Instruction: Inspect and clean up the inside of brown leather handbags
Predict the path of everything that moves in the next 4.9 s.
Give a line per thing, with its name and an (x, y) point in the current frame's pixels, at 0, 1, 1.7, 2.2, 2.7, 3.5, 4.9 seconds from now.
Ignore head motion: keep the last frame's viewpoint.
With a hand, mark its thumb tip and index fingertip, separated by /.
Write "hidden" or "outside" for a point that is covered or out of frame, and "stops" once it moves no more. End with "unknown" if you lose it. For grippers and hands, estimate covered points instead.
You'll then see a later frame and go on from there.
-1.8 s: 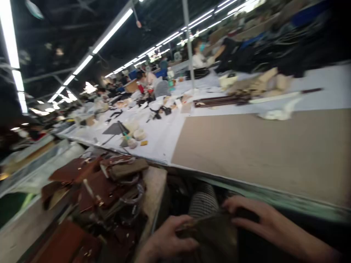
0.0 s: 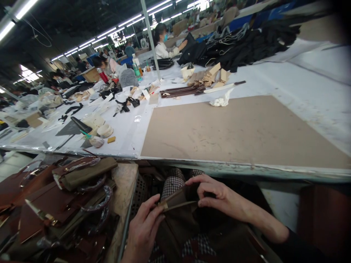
brown leather handbag with olive lining: (195, 226) (198, 230) (197, 228) (197, 225) (190, 221) (191, 220) (193, 225)
left hand: (159, 215)/(165, 207) (167, 210)/(167, 205) (164, 209)/(169, 205) (168, 206)/(170, 207) (164, 203)/(166, 203) (167, 204)/(166, 204) (169, 206)/(168, 205)
right hand: (198, 203)/(205, 204) (195, 193)/(202, 195) (194, 191)/(201, 195) (194, 190)/(197, 189) (183, 195)/(179, 191) (187, 193)/(185, 188) (189, 199)/(190, 201)

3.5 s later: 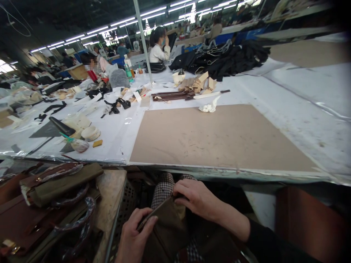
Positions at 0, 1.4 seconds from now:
right hand: (177, 201)/(176, 197) (179, 209)/(181, 211)

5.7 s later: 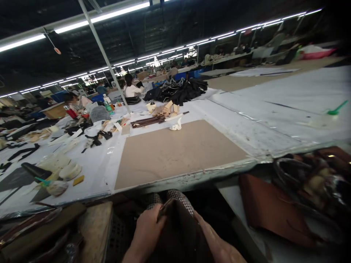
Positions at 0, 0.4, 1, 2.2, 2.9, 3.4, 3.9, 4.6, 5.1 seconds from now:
brown leather handbag with olive lining: (178, 235) (193, 241) (195, 231) (192, 235) (198, 241) (202, 246) (201, 250) (199, 238) (201, 238)
left hand: (165, 217)/(166, 217) (169, 226)/(171, 220) (188, 205)/(188, 211) (192, 203)/(183, 216) (209, 217)/(203, 225) (205, 223)/(196, 230) (202, 231)/(198, 228) (195, 213)/(198, 213) (194, 212)/(195, 212)
right hand: outside/(191, 215) (232, 237)/(214, 224) (217, 215)/(206, 216) (212, 223)/(207, 223) (213, 227)/(207, 226) (213, 223)/(204, 222) (208, 225)/(202, 223) (214, 222)/(206, 218) (213, 220)/(206, 217)

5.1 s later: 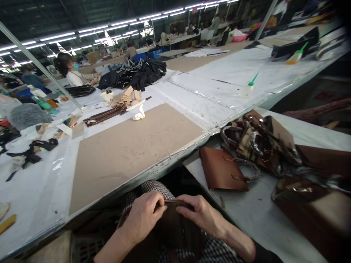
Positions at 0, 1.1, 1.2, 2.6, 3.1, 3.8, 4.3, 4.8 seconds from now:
brown leather handbag with olive lining: (169, 232) (170, 230) (169, 230) (167, 238) (170, 227) (162, 224) stops
left hand: (161, 206)/(162, 207) (161, 217)/(166, 214) (160, 215)/(164, 213) (165, 230)/(165, 234) (160, 224)/(160, 222) (156, 193)/(152, 197) (155, 195)/(150, 199) (154, 196)/(150, 201)
right hand: (178, 209)/(172, 207) (179, 207)/(172, 198) (179, 208)/(171, 202) (174, 220)/(171, 221) (176, 203)/(181, 211) (177, 198)/(178, 201) (177, 200)/(176, 192) (177, 197)/(173, 198)

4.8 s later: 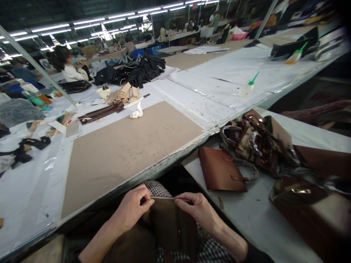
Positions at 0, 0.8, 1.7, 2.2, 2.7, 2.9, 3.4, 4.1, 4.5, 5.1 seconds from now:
brown leather handbag with olive lining: (160, 230) (154, 236) (135, 211) outside (148, 247) (148, 247) stops
left hand: (152, 199)/(147, 205) (151, 204)/(148, 201) (135, 238)/(133, 219) (130, 257)/(130, 234) (133, 220)/(135, 226) (133, 222)/(133, 228) (131, 223)/(137, 207) (133, 222)/(134, 218) (134, 224)/(137, 221) (132, 216)/(129, 223)
right hand: (176, 200)/(171, 201) (175, 206)/(171, 209) unknown

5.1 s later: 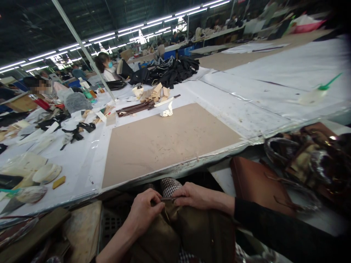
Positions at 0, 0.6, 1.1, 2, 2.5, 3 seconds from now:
brown leather handbag with olive lining: (180, 234) (180, 230) (178, 233) (198, 221) (198, 223) (198, 224)
left hand: (162, 203)/(160, 208) (164, 203)/(161, 194) (161, 210)/(163, 206) (178, 204)/(177, 203) unknown
right hand: (176, 204)/(183, 209) (177, 200)/(178, 204) (171, 203)/(166, 204) (183, 206)/(179, 201) (236, 189)/(236, 195) (187, 205)/(190, 208)

